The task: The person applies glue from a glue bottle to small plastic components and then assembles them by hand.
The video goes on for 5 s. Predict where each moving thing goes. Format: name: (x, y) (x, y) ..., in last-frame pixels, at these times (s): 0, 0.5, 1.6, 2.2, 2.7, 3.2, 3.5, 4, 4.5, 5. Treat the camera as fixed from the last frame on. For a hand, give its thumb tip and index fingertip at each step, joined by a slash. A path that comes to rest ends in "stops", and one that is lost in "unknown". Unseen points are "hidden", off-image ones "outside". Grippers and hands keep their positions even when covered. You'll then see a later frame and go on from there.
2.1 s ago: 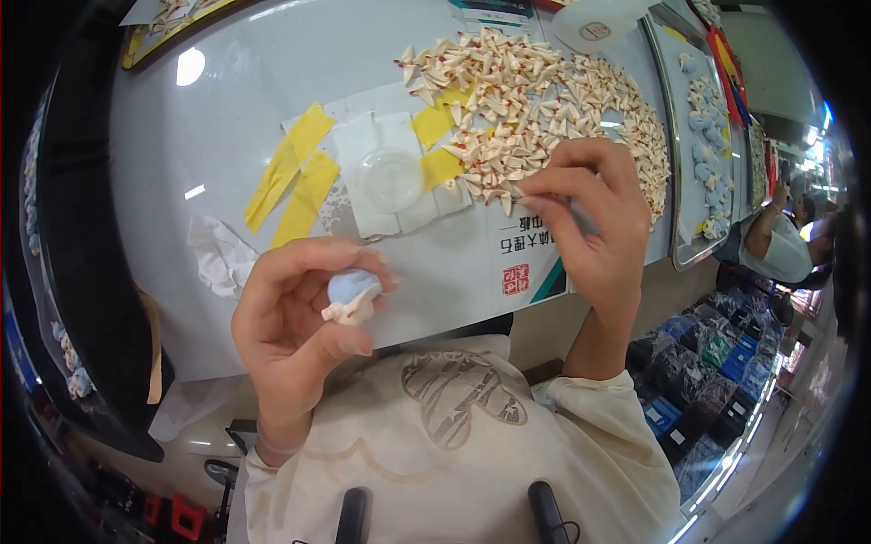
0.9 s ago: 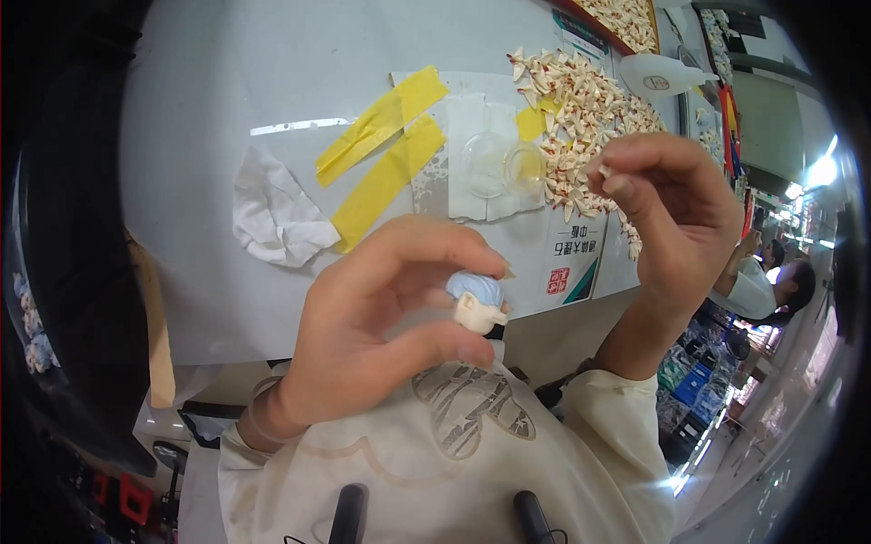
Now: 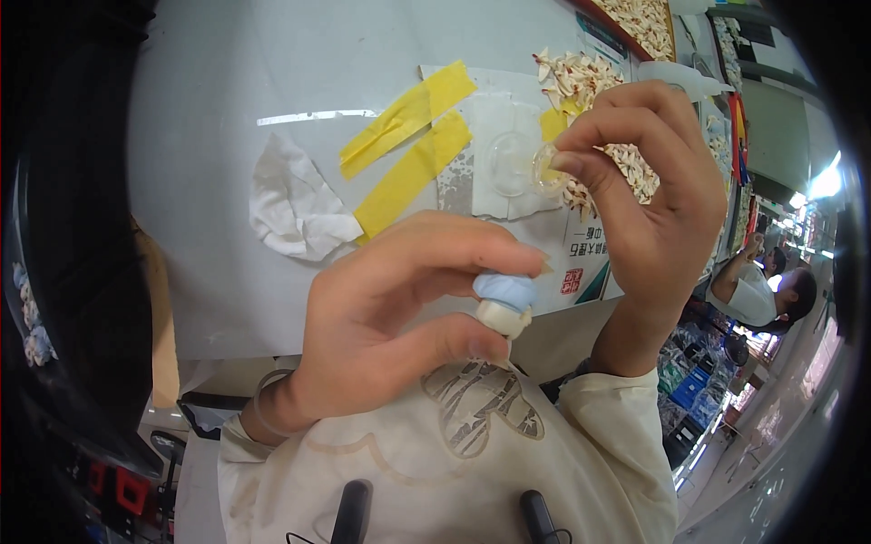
blue-haired doll head: (504, 302) (507, 320) (694, 239) hidden hidden hidden hidden hidden hidden hidden
blue-haired doll head: hidden hidden hidden hidden hidden hidden (46, 371) (465, 353) (472, 279) (458, 283)
small cream pointed ear piece: (553, 166) (536, 320) hidden hidden hidden hidden hidden hidden hidden hidden
small cream pointed ear piece: hidden hidden hidden hidden hidden hidden hidden (630, 158) (547, 166) (586, 194)
left hand: (514, 364)/(515, 255) (517, 385)/(503, 274) (515, 350)/(536, 327) unknown
right hand: (580, 170)/(591, 156) (514, 342)/(567, 308) (687, 245)/(691, 213) (692, 214)/(696, 195) (695, 206)/(698, 201) (694, 202)/(696, 196) (698, 201)/(700, 194) (643, 167)/(659, 155) (580, 173)/(590, 150) (589, 209)/(612, 182)

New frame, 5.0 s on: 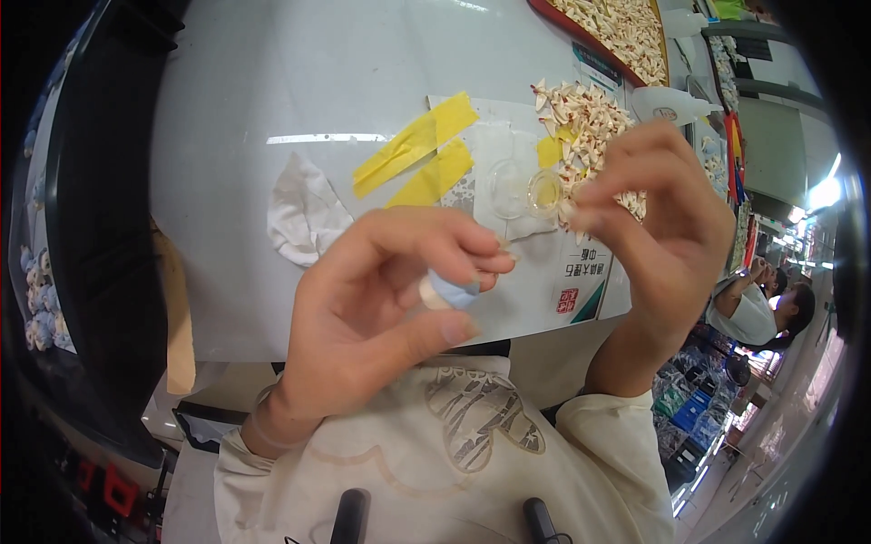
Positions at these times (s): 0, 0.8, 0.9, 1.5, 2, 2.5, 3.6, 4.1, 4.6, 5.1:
blue-haired doll head: (448, 290) (461, 313) (460, 307) (460, 338) (488, 368) (469, 318) (481, 297) (475, 332) (485, 331) (482, 313)
small cream pointed ear piece: (568, 211) (551, 336) (542, 338) (491, 341) (518, 347) (499, 314) (514, 306) hidden hidden hidden
small cream pointed ear piece: hidden hidden hidden hidden hidden hidden (670, 203) (581, 177) (551, 178) (569, 258)
left hand: (489, 343)/(473, 253) (482, 375)/(467, 261) (467, 371)/(463, 260) (455, 383)/(450, 302) (473, 360)/(493, 349) (473, 353)/(472, 313) (481, 350)/(486, 317) (475, 365)/(480, 286) (474, 379)/(487, 306) (477, 355)/(484, 277)
right hand: (572, 225)/(591, 198) (535, 361)/(565, 319) (532, 388)/(561, 326) (467, 376)/(513, 331) (585, 301)/(609, 304) (610, 185)/(609, 170) (696, 211)/(694, 193) (593, 190)/(601, 170) (565, 203)/(570, 174) (563, 236)/(587, 222)

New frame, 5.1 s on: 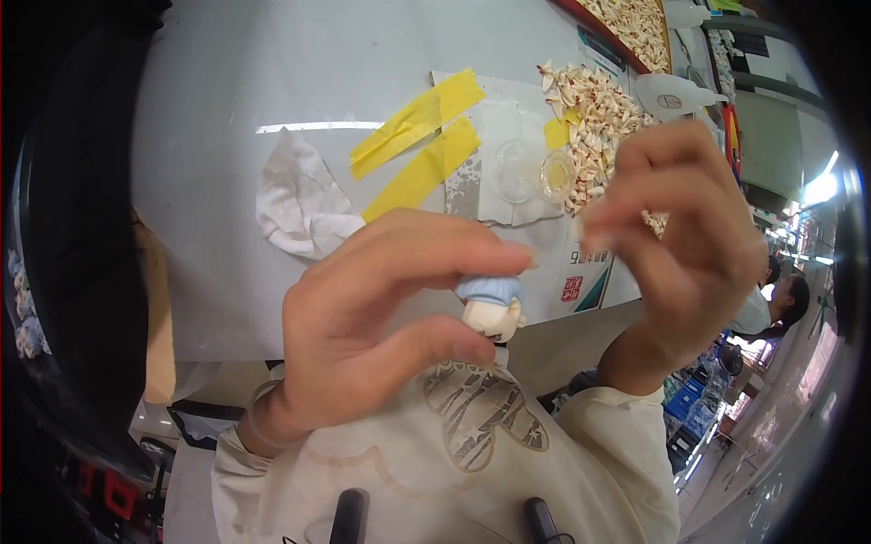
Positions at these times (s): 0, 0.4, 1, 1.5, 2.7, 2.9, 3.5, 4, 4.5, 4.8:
blue-haired doll head: (491, 305) (489, 327) (496, 361) (488, 312) hidden hidden hidden hidden hidden hidden
blue-haired doll head: hidden hidden hidden hidden hidden hidden hidden (140, 532) (438, 270) (442, 280)
small cream pointed ear piece: (582, 245) (515, 324) (528, 348) (509, 338) hidden hidden hidden hidden hidden hidden
small cream pointed ear piece: hidden hidden hidden hidden hidden hidden (693, 196) (683, 205) (677, 212) (670, 192)
left hand: (486, 350)/(494, 265) (494, 374)/(488, 293) (485, 372)/(519, 321) (483, 349)/(462, 196) (43, 302)/(33, 256) (51, 316)/(41, 251) (56, 331)/(40, 264) (160, 521)/(134, 526) (451, 303)/(451, 227) (459, 324)/(458, 243)
right hand: (575, 222)/(602, 207) (501, 332)/(561, 310) (501, 382)/(557, 305) (457, 383)/(490, 276) (666, 219)/(669, 204) (669, 215)/(673, 206) (698, 202)/(698, 198) (686, 211)/(691, 201) (680, 216)/(685, 203) (682, 212)/(693, 198)

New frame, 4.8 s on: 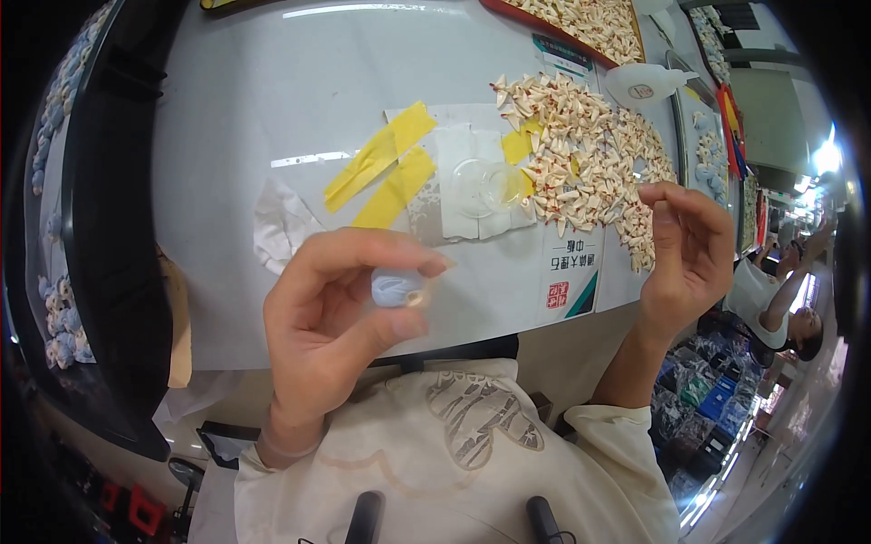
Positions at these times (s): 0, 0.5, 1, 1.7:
blue-haired doll head: (397, 290) (421, 299) (408, 302) (427, 289)
small cream pointed ear piece: (644, 188) (618, 196) (558, 178) (510, 178)
left hand: (417, 328)/(406, 258) (434, 346)/(429, 267) (439, 353)/(428, 271) (443, 337)/(434, 256)
right hand: (659, 206)/(669, 189) (612, 214)/(620, 193) (569, 186)/(574, 172) (535, 176)/(539, 154)

